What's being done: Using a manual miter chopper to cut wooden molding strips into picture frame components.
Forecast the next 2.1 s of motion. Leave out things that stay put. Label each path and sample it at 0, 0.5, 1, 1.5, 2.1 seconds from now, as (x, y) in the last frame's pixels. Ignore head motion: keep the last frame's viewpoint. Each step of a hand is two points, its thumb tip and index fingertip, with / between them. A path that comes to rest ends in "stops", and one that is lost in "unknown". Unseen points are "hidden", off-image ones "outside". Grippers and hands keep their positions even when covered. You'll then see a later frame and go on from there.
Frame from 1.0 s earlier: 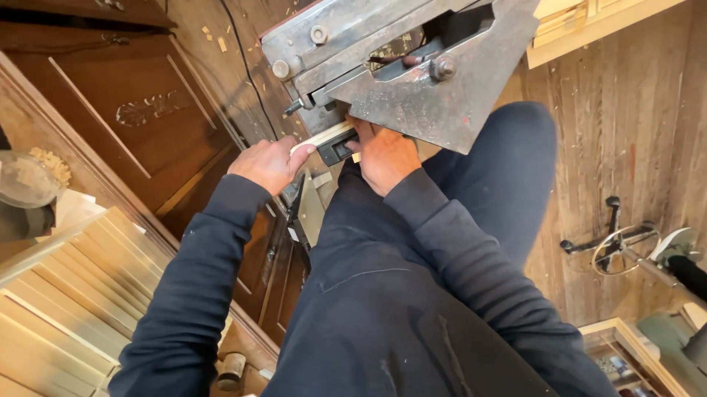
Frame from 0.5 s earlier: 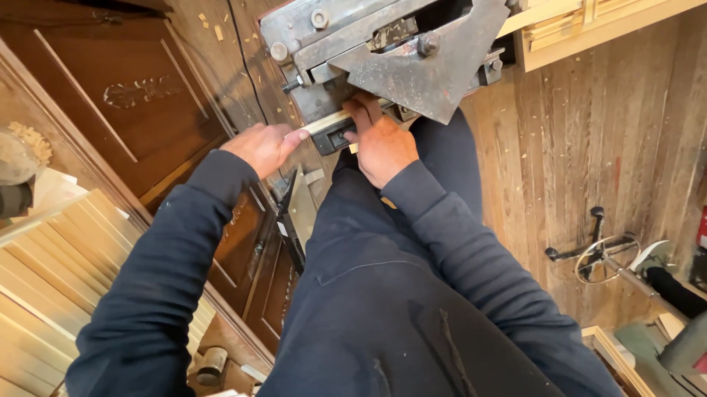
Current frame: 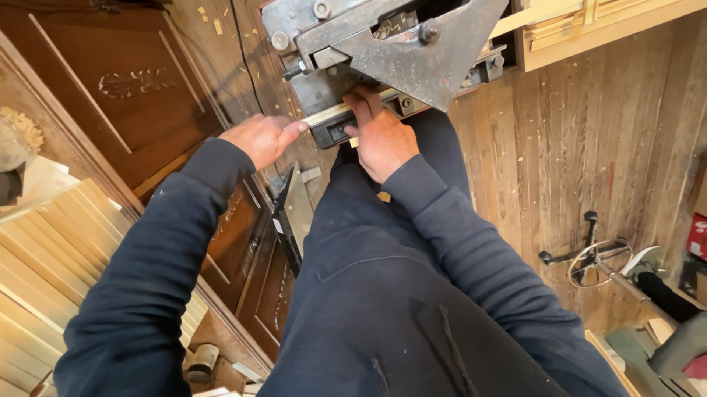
light wooden molding strip: (325, 116) (327, 115) (326, 115) (326, 114) (258, 143)
left hand: (306, 124)/(285, 142) (304, 125)/(284, 142) (304, 125)/(280, 145) (305, 122)/(281, 145) (236, 164)/(238, 194)

